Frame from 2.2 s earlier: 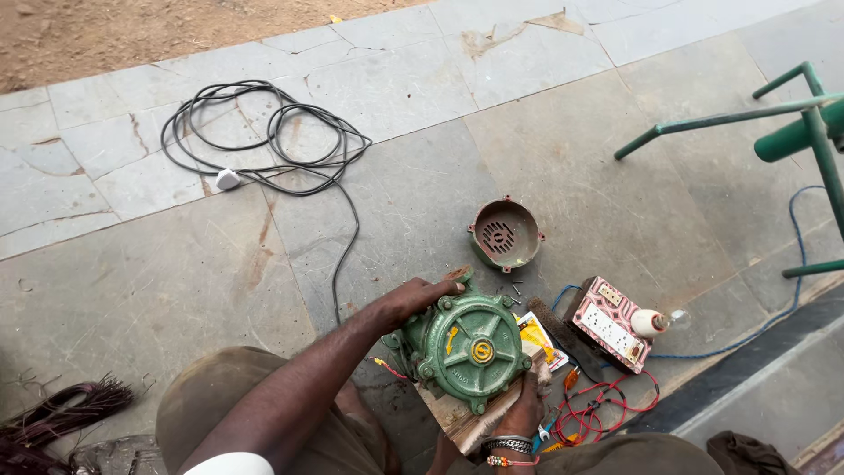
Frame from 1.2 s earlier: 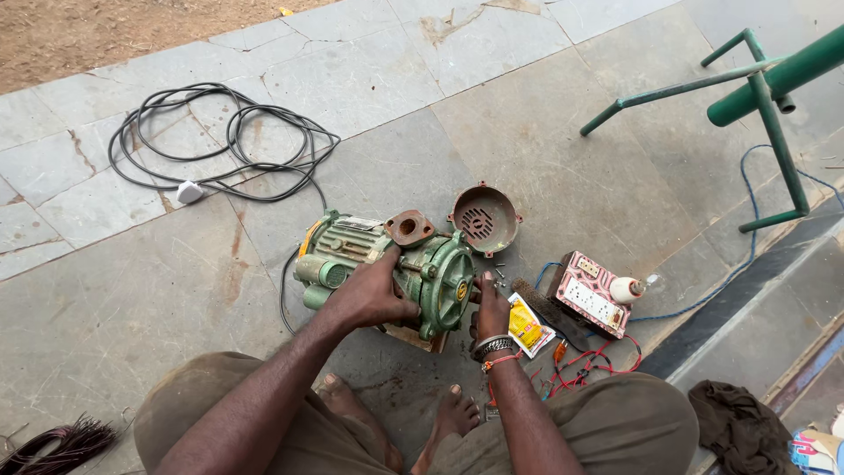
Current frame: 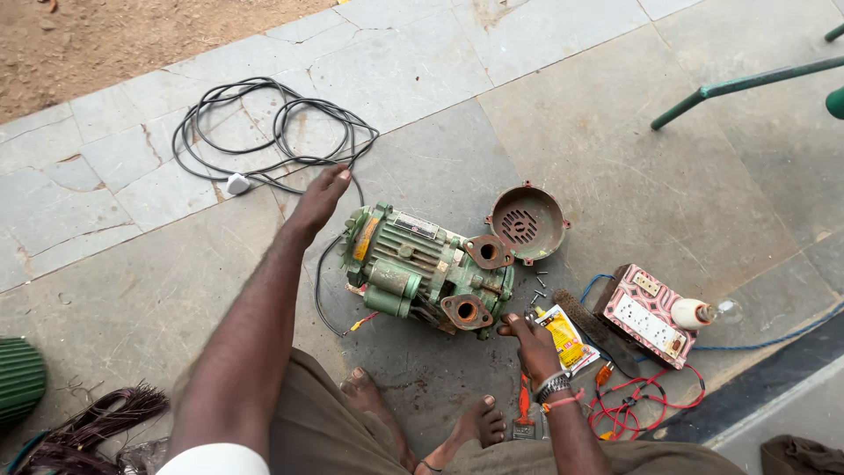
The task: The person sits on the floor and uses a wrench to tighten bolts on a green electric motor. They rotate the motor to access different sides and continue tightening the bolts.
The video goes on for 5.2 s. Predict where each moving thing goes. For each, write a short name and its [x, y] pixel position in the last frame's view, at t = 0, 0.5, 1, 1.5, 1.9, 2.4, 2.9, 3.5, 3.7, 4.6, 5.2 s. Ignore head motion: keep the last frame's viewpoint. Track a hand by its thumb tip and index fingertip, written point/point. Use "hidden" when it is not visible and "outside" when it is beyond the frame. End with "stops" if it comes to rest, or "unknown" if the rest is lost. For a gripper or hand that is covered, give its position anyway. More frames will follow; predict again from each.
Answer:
green electric pump motor: [425, 270] [421, 269] [417, 271] [427, 260] [427, 260] [436, 244] [433, 251] [424, 254] [423, 254] [423, 262] [414, 259]
steel open-ended wrench: [520, 321] [524, 335] [521, 338] [545, 274] [548, 262] [563, 203] [587, 260] [527, 245] [521, 229] hidden hidden
round rusty fan cover: [527, 222] [527, 222] [527, 222] [527, 222] [527, 222] [540, 178] stops
left hand: [357, 178]/[350, 173] [351, 198]/[350, 238] [344, 204]/[361, 226] [360, 184]/[347, 190] [361, 168]/[349, 193] [388, 176]/[368, 191] [339, 147]/[331, 182] [388, 196]/[364, 199] [391, 199]/[367, 199] [460, 215]/[452, 197] [491, 230]/[489, 232]
right hand: [514, 315]/[504, 321] [506, 338]/[502, 329] [505, 339]/[518, 331] [543, 258]/[540, 247] [533, 257]/[531, 263] [550, 195]/[549, 199] [573, 271]/[579, 252] [524, 234]/[520, 241] [515, 221]/[516, 230] [525, 197]/[524, 196] [538, 181]/[530, 201]

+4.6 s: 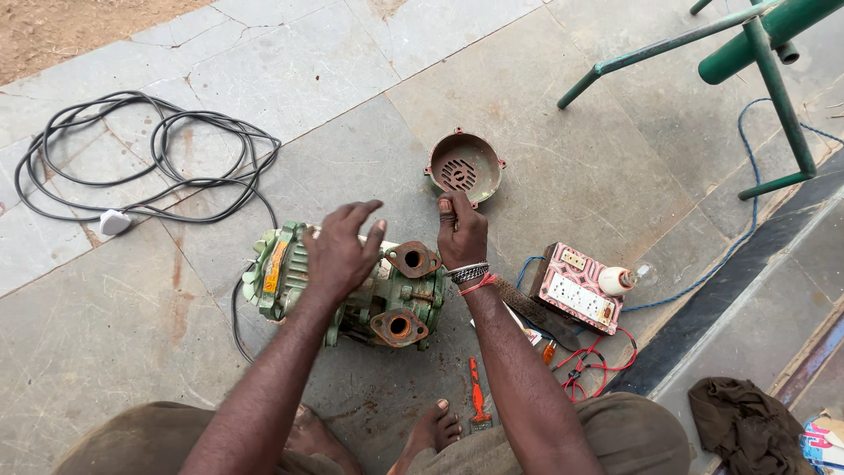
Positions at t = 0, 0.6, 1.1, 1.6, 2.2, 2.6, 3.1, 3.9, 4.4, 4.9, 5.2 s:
green electric pump motor: [346, 286] [336, 284] [333, 286] [323, 298] [321, 293] [321, 287] [319, 303] [391, 380] [359, 345] [337, 328] [335, 335]
steel open-ended wrench: hidden hidden [443, 238] [434, 331] [427, 321] [433, 299] [457, 333] [495, 457] [445, 403] [426, 397] [445, 430]
left hand: [379, 228]/[368, 208] [415, 240]/[413, 240] [414, 245]/[412, 243] [427, 277]/[428, 271] [426, 271]/[423, 264] [424, 265]/[423, 259] [424, 280]/[427, 269] [464, 414]/[473, 359] [419, 383]/[455, 337] [397, 389]/[432, 329] [390, 393]/[431, 335]
right hand: [444, 200]/[443, 199] [456, 180]/[451, 202] [458, 161]/[450, 187] [468, 333]/[461, 343] [435, 332]/[433, 345] [445, 272]/[441, 295] [486, 316]/[474, 334] [498, 474]/[487, 467] [448, 383]/[434, 411] [428, 385]/[408, 407] [459, 408]/[433, 435]

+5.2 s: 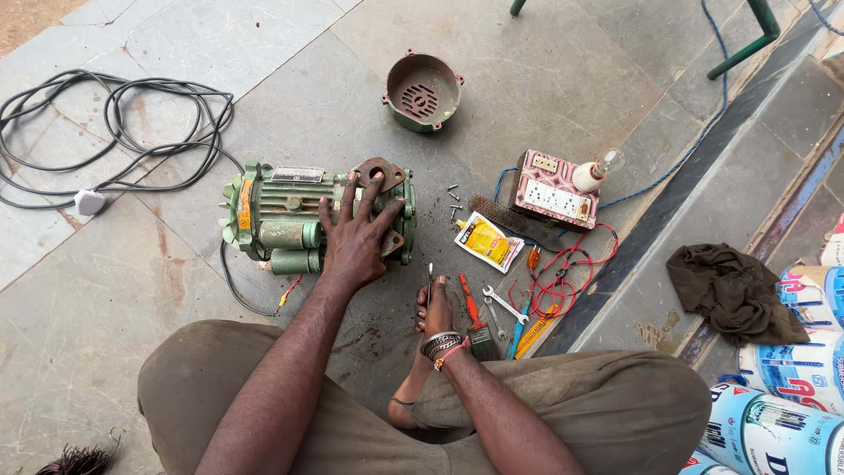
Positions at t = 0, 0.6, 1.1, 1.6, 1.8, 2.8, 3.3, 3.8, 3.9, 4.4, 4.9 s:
green electric pump motor: [316, 218] [317, 209] [314, 219] [307, 211] [306, 215] [299, 221] [306, 228] [308, 215] [309, 214] [309, 220] [311, 210]
steel open-ended wrench: [430, 286] [410, 259] [413, 285] [402, 260] hidden hidden [408, 297] [400, 270] stops
left hand: [375, 262]/[400, 203] [380, 257]/[399, 198] [375, 259]/[399, 202] [390, 232]/[396, 190] [392, 235]/[397, 190] [386, 257]/[388, 206] [388, 249]/[393, 208] [387, 243]/[392, 203] [388, 243]/[392, 203] [387, 250]/[393, 207] [386, 241]/[393, 200]
right hand: [439, 267]/[420, 293] [418, 241]/[400, 261] [423, 262]/[405, 285] [415, 220]/[405, 225] [412, 200]/[395, 212] [414, 220]/[391, 250] [417, 263]/[396, 282] [408, 245]/[381, 247] [409, 237]/[381, 242] [401, 256]/[389, 280] [410, 248]/[394, 269]

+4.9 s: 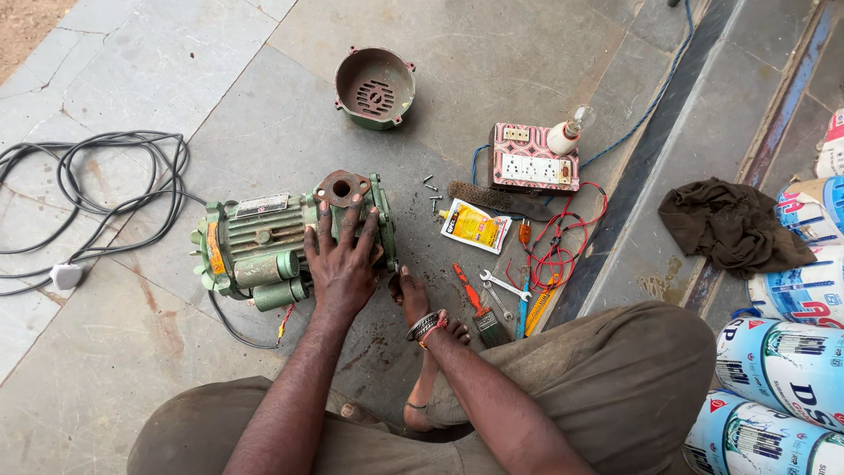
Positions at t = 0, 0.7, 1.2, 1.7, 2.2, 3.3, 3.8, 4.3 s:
green electric pump motor: [293, 241] [292, 244] [286, 244] [291, 240] [288, 239] [279, 244] [278, 230] [272, 220]
steel open-ended wrench: [397, 274] [394, 283] [405, 285] [390, 268] [391, 271] [404, 198] [365, 159] [362, 144]
left hand: [376, 254]/[373, 212] [372, 256]/[371, 213] [370, 256]/[369, 216] [368, 253]/[369, 211] [364, 255]/[366, 211] [370, 221]/[335, 181] [357, 220]/[328, 176] [353, 217]/[326, 173]
right hand: [402, 255]/[392, 279] [398, 265]/[386, 286] [404, 274]/[400, 307] [383, 258]/[372, 265] [387, 259]/[384, 275] [408, 201]/[407, 194] [363, 138]/[362, 129] [350, 98]/[344, 97]

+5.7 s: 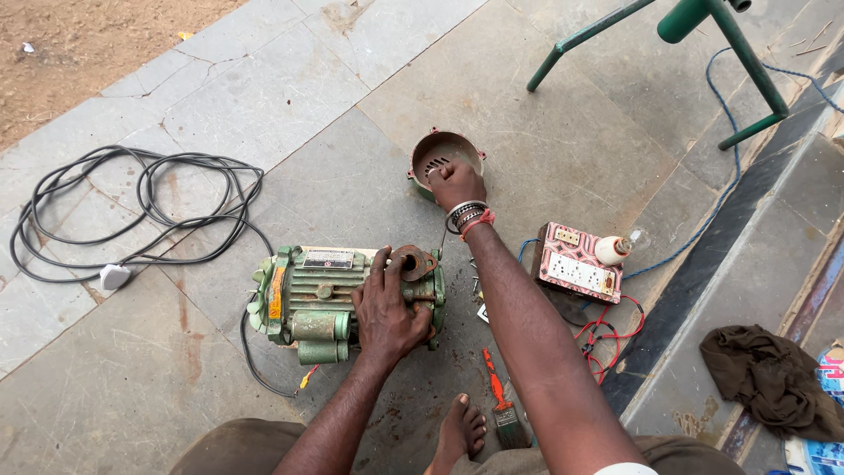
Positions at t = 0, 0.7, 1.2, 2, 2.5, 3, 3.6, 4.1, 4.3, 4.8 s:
green electric pump motor: [347, 300] [337, 320] [336, 320] [340, 314] [337, 333] [317, 293] [325, 293] [335, 303] [341, 310] [349, 311]
steel open-ended wrench: [443, 236] [447, 344] [442, 349] [440, 342] [443, 290] [413, 269] [425, 271] [433, 276] [437, 275] [505, 365]
left hand: [418, 309]/[400, 257] [411, 322]/[401, 276] [411, 325]/[400, 277] [415, 322]/[403, 278] [333, 276]/[319, 241] [272, 241]/[271, 234] [219, 229]/[230, 226] [245, 254]/[258, 292] [221, 254]/[222, 252] [247, 253]/[252, 294]
right hand: [438, 166]/[442, 180] [464, 367]/[462, 371] [443, 386]/[444, 381] [436, 356]/[439, 368] [404, 313]/[415, 314] [371, 292]/[384, 294] [386, 290]/[387, 276] [398, 290]/[403, 290] [409, 287]/[412, 289] [532, 352]/[525, 349]

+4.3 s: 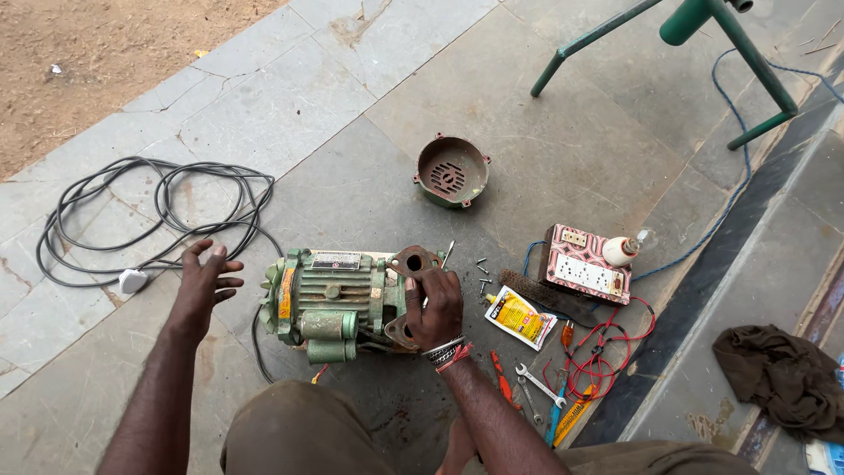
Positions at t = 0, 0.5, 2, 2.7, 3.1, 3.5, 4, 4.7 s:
green electric pump motor: [347, 302] [356, 309] [399, 313] [399, 315] [393, 318] stops
steel open-ended wrench: [440, 268] [512, 362] [460, 364] [485, 374] [465, 365] [461, 366] [478, 371] [457, 367]
left hand: [232, 251]/[233, 250] [257, 251]/[262, 292] [396, 283]/[357, 273] [389, 282]/[358, 278] [382, 282]/[350, 280] stops
right hand: [412, 280]/[416, 282] [538, 349]/[532, 346] [456, 393]/[464, 371] [488, 385]/[486, 385] [472, 386]/[471, 370] [455, 380]/[459, 367] [472, 378]/[471, 375] [458, 389]/[457, 370]

